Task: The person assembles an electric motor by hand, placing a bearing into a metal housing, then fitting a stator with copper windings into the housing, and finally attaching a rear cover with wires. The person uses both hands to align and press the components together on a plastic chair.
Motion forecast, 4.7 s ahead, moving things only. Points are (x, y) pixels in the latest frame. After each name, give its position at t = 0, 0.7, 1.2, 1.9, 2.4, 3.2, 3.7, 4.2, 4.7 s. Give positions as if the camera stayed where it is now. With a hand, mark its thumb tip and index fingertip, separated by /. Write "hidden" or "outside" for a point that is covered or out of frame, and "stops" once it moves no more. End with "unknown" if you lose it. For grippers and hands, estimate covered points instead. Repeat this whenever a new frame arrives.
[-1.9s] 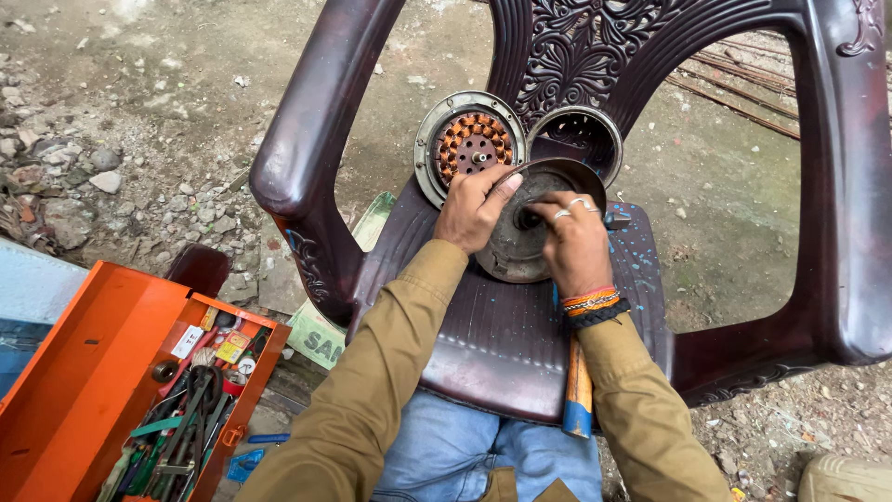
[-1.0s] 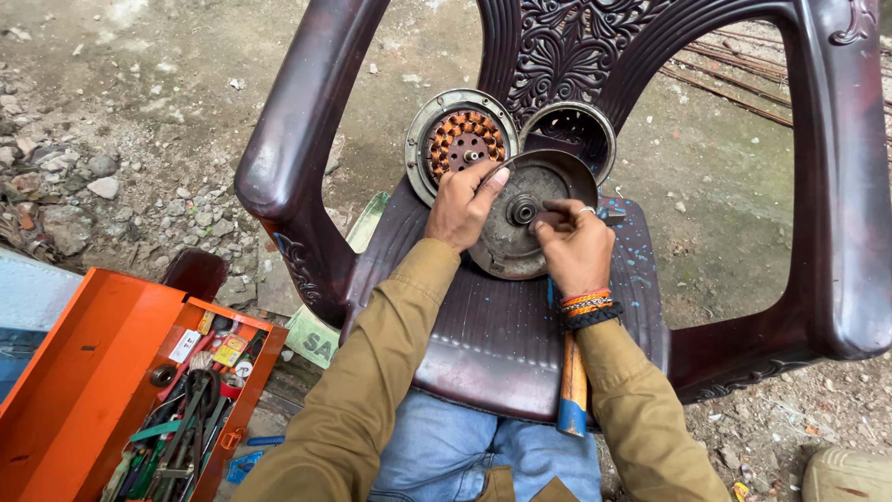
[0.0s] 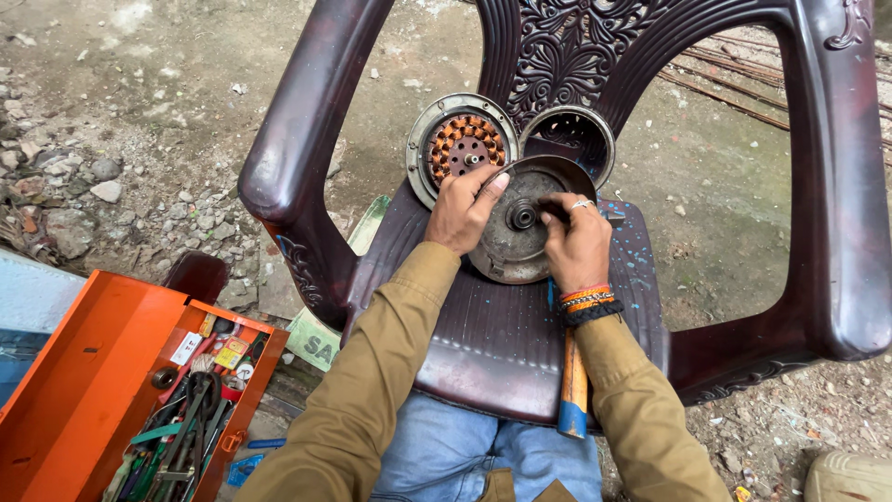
right hand: (549, 215)/(549, 199) (553, 215)/(541, 201) (549, 206)/(549, 191) (548, 212)/(547, 198) (548, 211)/(547, 196) (550, 212)/(547, 197) (549, 209)/(543, 195) (539, 217)/(512, 202) (555, 212)/(532, 190)

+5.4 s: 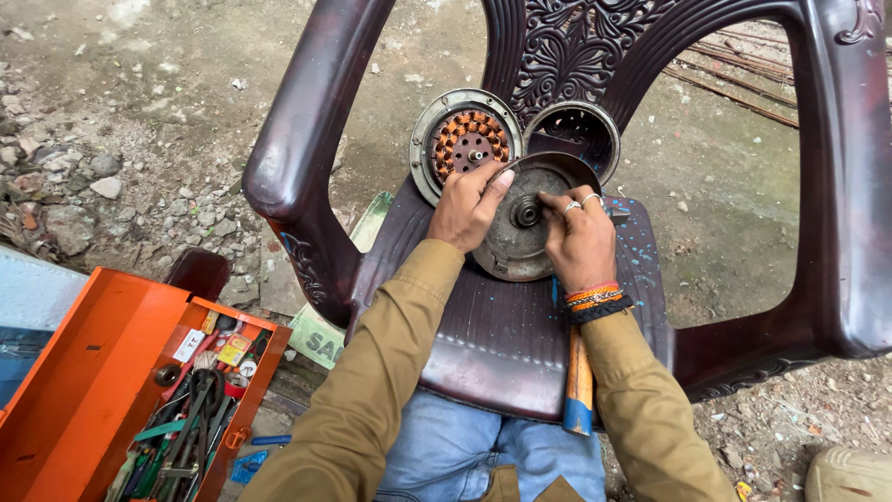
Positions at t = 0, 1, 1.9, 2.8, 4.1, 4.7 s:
right hand: (553, 211)/(543, 196) (552, 204)/(539, 190) (547, 204)/(538, 187) (547, 218)/(521, 205) (554, 209)/(557, 196) (553, 211)/(556, 201)

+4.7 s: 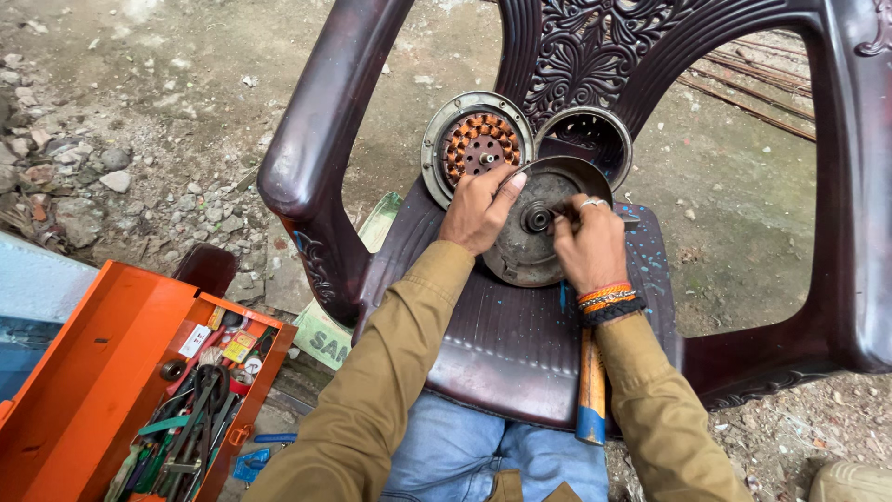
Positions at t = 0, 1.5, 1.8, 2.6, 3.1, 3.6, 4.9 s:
small brown sandpaper piece: (562, 212) (534, 256) (543, 245) (551, 234) (543, 225) (547, 220) hidden
right hand: (563, 214)/(567, 204) (545, 250)/(537, 245) (555, 240)/(546, 235) (560, 227)/(558, 217) (549, 213)/(547, 206) (553, 208)/(552, 203) (534, 215)/(534, 213)

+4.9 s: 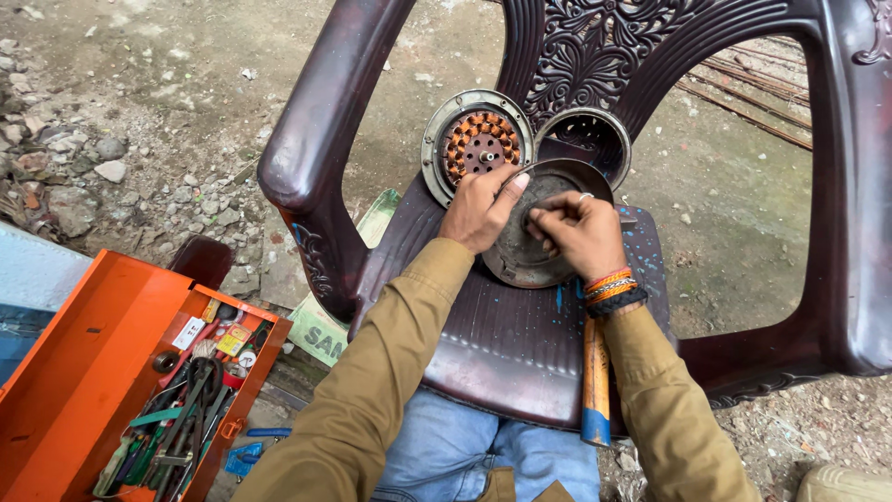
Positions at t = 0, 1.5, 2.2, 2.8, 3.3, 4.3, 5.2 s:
small brown sandpaper piece: hidden (538, 214) (570, 221) (552, 229) (539, 238) hidden (571, 222)
right hand: (538, 213)/(538, 211) (525, 224)/(540, 219) (557, 231)/(567, 222) (554, 220)/(558, 212) (539, 229)/(542, 209) (535, 248)/(535, 215) (539, 219)/(566, 208)

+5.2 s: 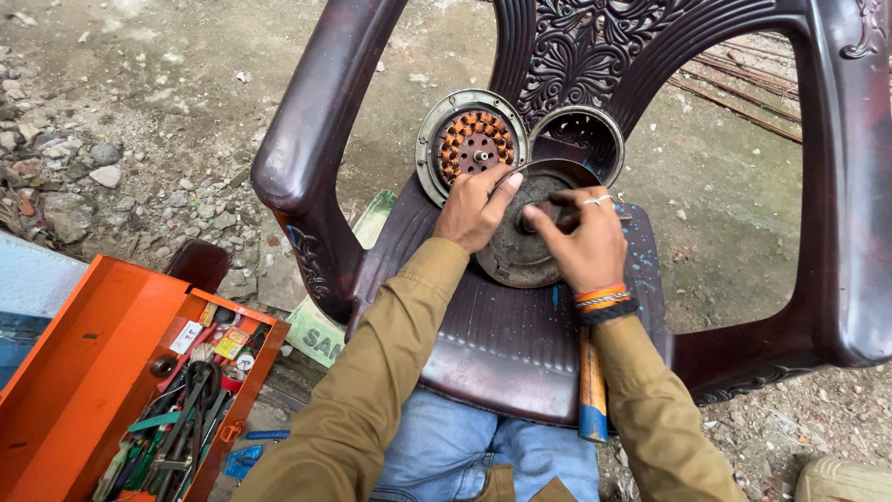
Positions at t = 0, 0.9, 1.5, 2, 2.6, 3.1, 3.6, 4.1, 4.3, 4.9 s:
right hand: (532, 216)/(559, 204) (542, 202)/(556, 195) (543, 219)/(519, 203) (523, 246)/(519, 237) (564, 211)/(569, 198) (556, 224)/(567, 221) (571, 211)/(570, 196) (564, 208)/(566, 201) (539, 253)/(544, 240) (554, 236)/(558, 229)

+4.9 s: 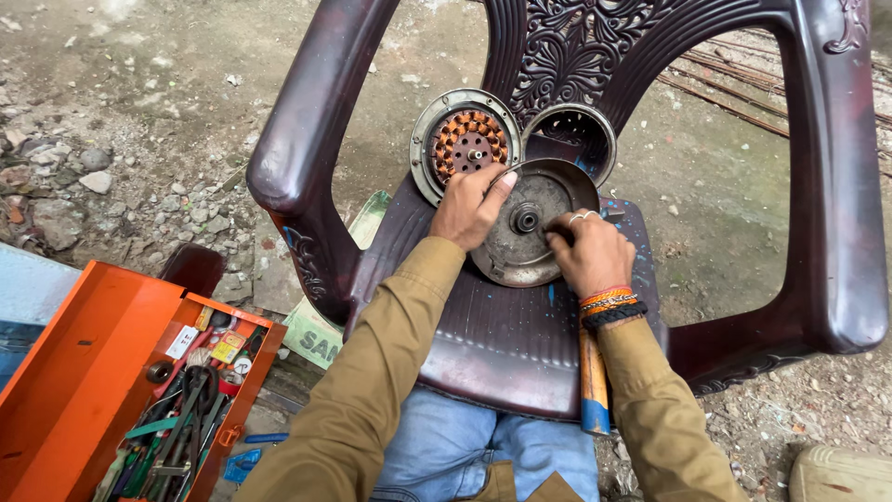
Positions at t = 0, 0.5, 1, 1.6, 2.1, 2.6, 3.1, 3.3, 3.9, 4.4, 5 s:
round metal motor cover: (528, 222) (526, 231) (515, 183) (516, 172) (519, 184) (521, 199) (542, 201) (543, 207) (556, 205) (566, 204) (561, 210)
small brown sandpaper piece: (556, 231) (565, 238) (615, 238) (623, 262) (623, 262) (623, 262) hidden hidden hidden hidden hidden
left hand: (513, 175)/(510, 174) (511, 179)/(505, 174) (473, 150)/(474, 148) (465, 146)/(469, 140) (486, 160)/(485, 146) (488, 167)/(488, 158) (484, 159)/(499, 156) (488, 161)/(503, 165) (553, 222)/(569, 189) (553, 231)/(575, 186) (546, 236)/(545, 167)
right hand: (550, 236)/(554, 228) (550, 242)/(551, 235) (609, 239)/(611, 235) (510, 217)/(532, 175) (501, 220)/(515, 191) (512, 247)/(525, 199) (644, 184)/(602, 173) (635, 200)/(596, 176) (635, 194)/(599, 180) (638, 198)/(608, 181) (618, 207)/(603, 178)

